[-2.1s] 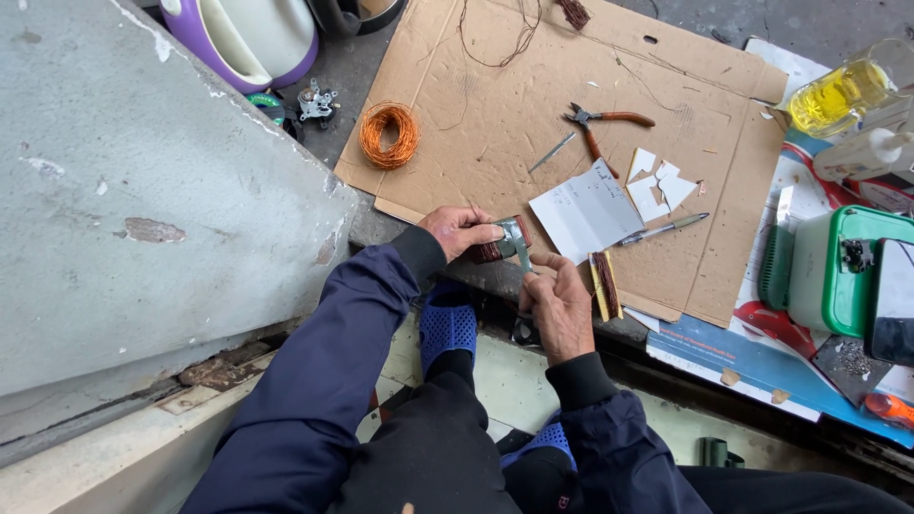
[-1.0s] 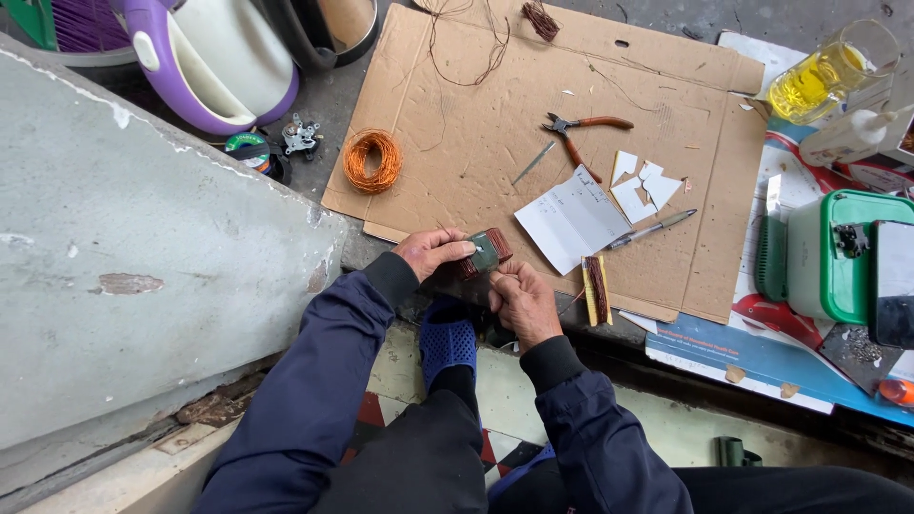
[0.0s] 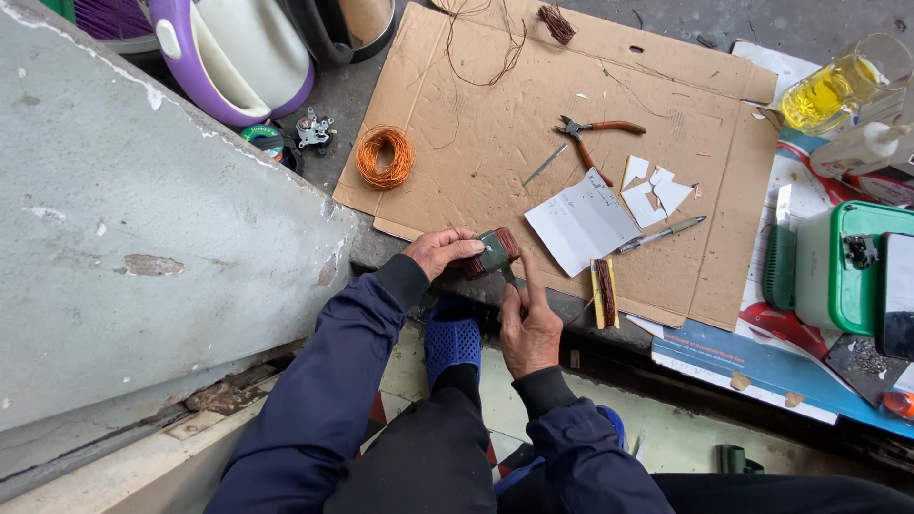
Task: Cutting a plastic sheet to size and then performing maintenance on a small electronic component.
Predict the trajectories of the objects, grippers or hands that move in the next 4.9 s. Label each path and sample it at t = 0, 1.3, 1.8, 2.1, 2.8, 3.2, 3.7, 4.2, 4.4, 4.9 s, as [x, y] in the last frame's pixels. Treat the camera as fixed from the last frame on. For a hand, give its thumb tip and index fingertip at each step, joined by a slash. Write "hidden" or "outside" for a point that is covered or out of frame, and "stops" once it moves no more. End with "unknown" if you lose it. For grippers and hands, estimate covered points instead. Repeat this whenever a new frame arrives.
left hand: [486, 247]/[485, 246] [477, 241]/[476, 251] [478, 242]/[477, 251] [480, 242]/[479, 248] [482, 241]/[479, 247] [482, 242]/[475, 233] [481, 242]/[473, 232] [481, 242]/[469, 229] [480, 242]/[462, 224] [493, 241]/[482, 239]
right hand: [512, 293]/[524, 253] [509, 302]/[509, 298] [505, 298]/[503, 304] [502, 289]/[498, 296] [506, 292]/[499, 279] [510, 295]/[504, 275] [509, 299]/[503, 280] [508, 302]/[495, 290] [504, 294]/[496, 277] [499, 285]/[493, 263]

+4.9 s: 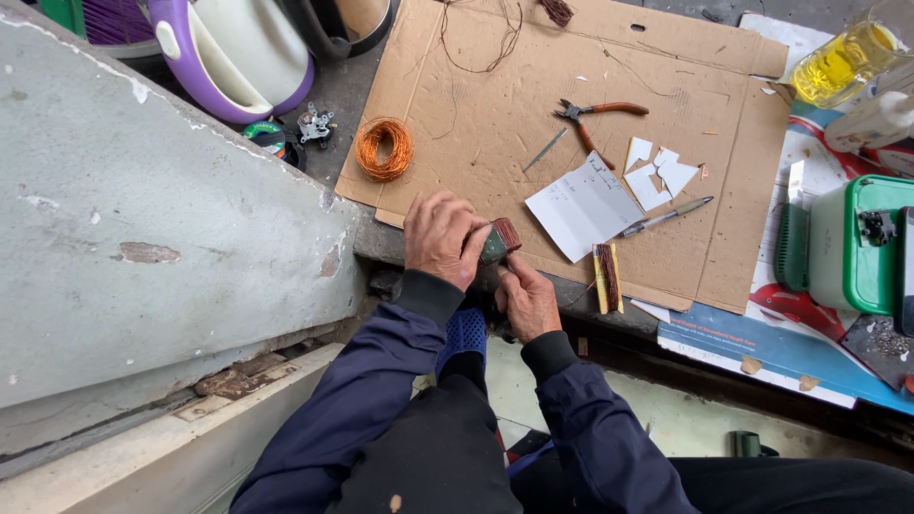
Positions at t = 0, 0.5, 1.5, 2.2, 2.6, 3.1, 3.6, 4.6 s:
left hand: [492, 226]/[482, 224] [498, 263]/[485, 234] [485, 267]/[489, 236] stops
right hand: [501, 271]/[495, 250] [501, 275]/[499, 250] [513, 260]/[507, 259] [523, 273]/[522, 271] [515, 258]/[517, 257] [516, 258]/[519, 263] [513, 258]/[516, 262] [514, 268]/[518, 266]

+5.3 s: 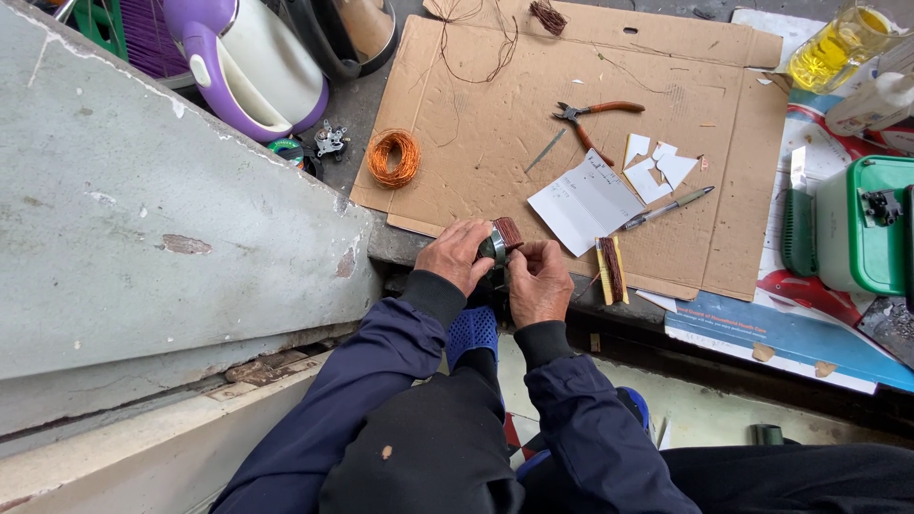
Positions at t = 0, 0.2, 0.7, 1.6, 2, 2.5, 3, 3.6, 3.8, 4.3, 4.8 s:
dark green plastic strip: [498, 257] [498, 260] [504, 261] [501, 255] [500, 249] [513, 269] [513, 272] [501, 268] [489, 247] stops
right hand: [519, 256]/[523, 252] [522, 264]/[535, 255] [512, 268]/[510, 278] [507, 261]/[505, 275] [507, 250]/[504, 268] [525, 279]/[530, 263] [514, 284]/[526, 271] [502, 269]/[500, 267] [505, 259]/[513, 252] [507, 268]/[515, 246] [516, 258]/[507, 252]

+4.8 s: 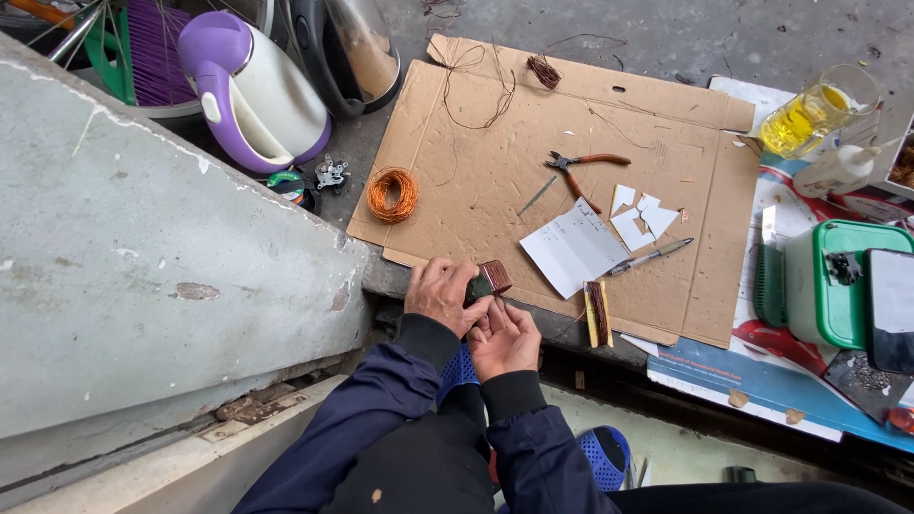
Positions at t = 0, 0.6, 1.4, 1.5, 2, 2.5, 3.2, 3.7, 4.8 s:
dark green plastic strip: [480, 287] [489, 284] [498, 246] [502, 238] [477, 233] [475, 236] [492, 283] [485, 279] [493, 287]
right hand: [508, 303]/[500, 296] [532, 292]/[514, 294] [489, 221]/[489, 231] [487, 212]/[487, 224] [474, 200]/[477, 207] [472, 198]/[476, 207] [504, 282]/[502, 304] [483, 256]/[483, 282] [500, 300]/[494, 324]

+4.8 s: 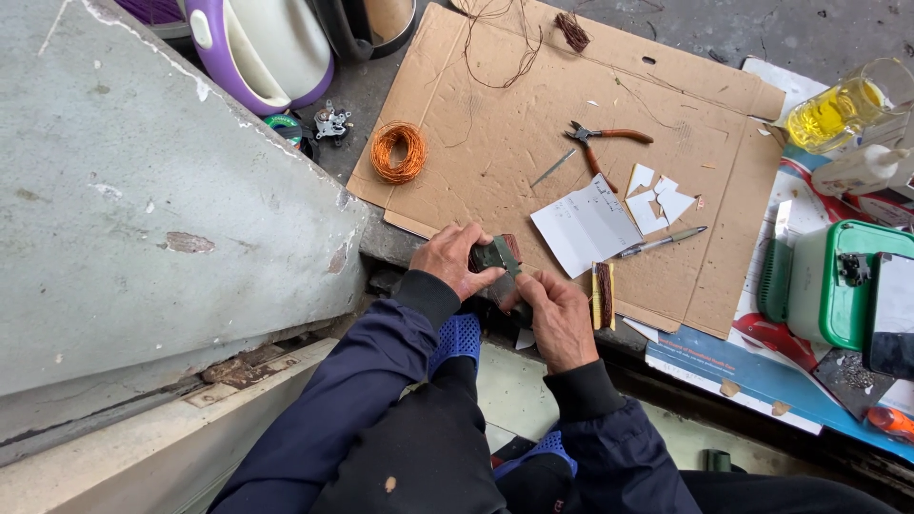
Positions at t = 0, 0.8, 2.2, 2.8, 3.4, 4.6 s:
dark green plastic strip: [510, 266] [516, 272] [510, 281] [518, 264] [510, 283] [501, 290]
left hand: [496, 276]/[480, 249] [493, 276]/[486, 249] [501, 280]/[487, 254] [504, 275]/[495, 255] [503, 275]/[492, 251] [514, 280]/[511, 238]
right hand: [516, 279]/[507, 303] [524, 286]/[517, 307] [513, 297]/[503, 317] [529, 258]/[523, 284] [514, 301]/[502, 318] [502, 289]/[497, 307]

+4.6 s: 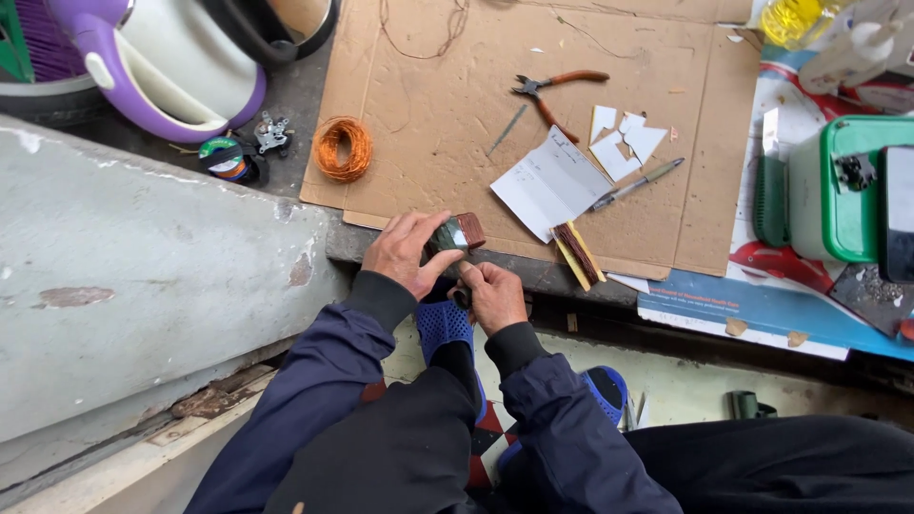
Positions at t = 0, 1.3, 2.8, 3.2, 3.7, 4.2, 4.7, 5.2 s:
dark green plastic strip: [461, 268] [456, 287] [442, 249] [455, 262] [452, 241] [456, 229] [449, 229] [443, 202]
left hand: [462, 256]/[451, 215] [467, 262]/[445, 226] [458, 267]/[435, 237] [456, 275]/[454, 239] [446, 271]/[450, 240] [451, 265]/[452, 234] [452, 259]/[447, 219] [455, 258]/[447, 216]
right hand: [463, 266]/[461, 286] [471, 282]/[470, 278] [496, 208]/[493, 221] [460, 196]/[458, 203] [448, 230]/[474, 226] [455, 216]/[469, 205] [446, 196]/[446, 200] [450, 175]/[446, 191]

